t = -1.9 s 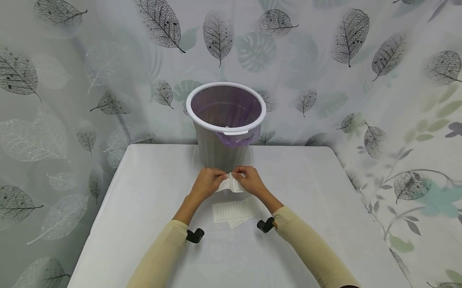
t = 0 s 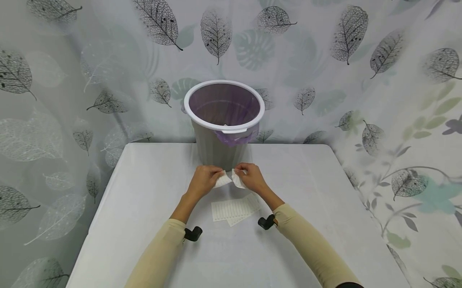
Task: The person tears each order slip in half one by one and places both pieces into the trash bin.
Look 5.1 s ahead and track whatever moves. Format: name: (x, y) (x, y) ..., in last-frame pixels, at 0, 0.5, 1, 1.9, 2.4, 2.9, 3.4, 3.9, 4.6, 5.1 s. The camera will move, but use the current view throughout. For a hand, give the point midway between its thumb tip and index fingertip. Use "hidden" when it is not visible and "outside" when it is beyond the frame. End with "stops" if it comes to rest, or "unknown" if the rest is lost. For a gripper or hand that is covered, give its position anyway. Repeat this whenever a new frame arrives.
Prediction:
white paper order slip: (226, 180) (226, 180) (226, 181) (225, 181) (222, 180) (223, 170) (221, 154) (216, 121) (219, 104) (220, 107)
left hand: (225, 172) (225, 173) (225, 173) (224, 172) (222, 171) (222, 159) (220, 141) (214, 107) (214, 89) (215, 97)
right hand: (237, 171) (237, 171) (238, 171) (239, 170) (242, 169) (243, 162) (247, 139) (245, 103) (235, 91) (232, 96)

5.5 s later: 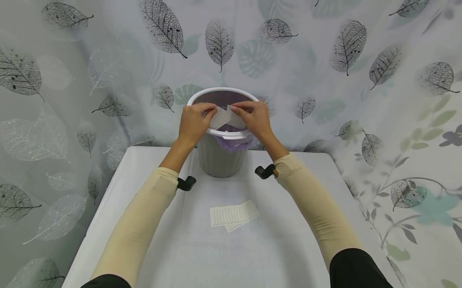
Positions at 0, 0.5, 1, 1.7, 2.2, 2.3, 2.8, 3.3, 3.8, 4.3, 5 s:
left hand: (218, 108) (218, 110) (220, 119) (226, 171) (228, 196) (226, 199) (223, 210) (224, 207) (230, 202) (232, 199) (232, 197)
right hand: (233, 106) (234, 110) (238, 122) (238, 170) (232, 197) (232, 201) (234, 208) (234, 204) (233, 198) stops

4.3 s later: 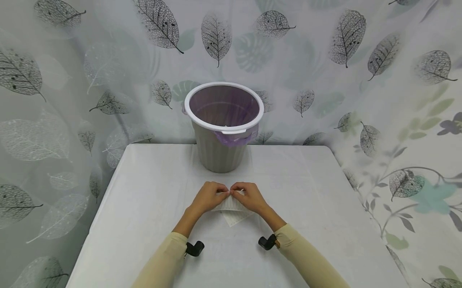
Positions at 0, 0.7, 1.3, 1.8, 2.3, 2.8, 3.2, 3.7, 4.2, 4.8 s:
white paper order slip: (230, 202) (230, 203) (232, 200) (230, 196) (230, 195) stops
left hand: (232, 195) (232, 193) (231, 191) (228, 189) (229, 187) stops
right hand: (232, 192) (231, 191) (234, 189) (234, 186) (235, 185) stops

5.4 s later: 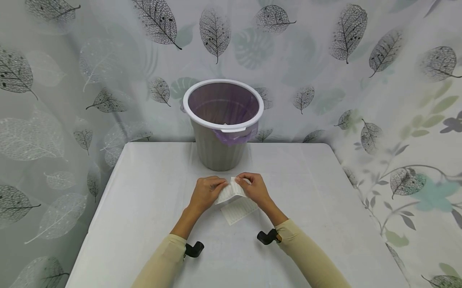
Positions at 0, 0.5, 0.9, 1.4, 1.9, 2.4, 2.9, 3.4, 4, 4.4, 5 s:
white paper order slip: (232, 190) (231, 190) (232, 190) (234, 189) (235, 189) (237, 188) (238, 187) stops

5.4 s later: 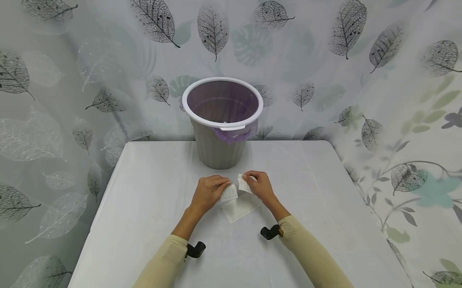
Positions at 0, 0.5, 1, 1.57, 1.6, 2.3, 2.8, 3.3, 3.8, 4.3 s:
white paper order slip: (242, 185) (244, 177) (246, 163) (245, 138) (245, 135) (232, 110) (230, 106) (230, 108) (221, 116) (221, 116)
left hand: (232, 183) (225, 170) (220, 154) (214, 130) (213, 129) (209, 98) (211, 91) (211, 94) (211, 97) (212, 99)
right hand: (245, 177) (246, 168) (247, 154) (247, 126) (246, 124) (233, 98) (234, 94) (233, 98) stops

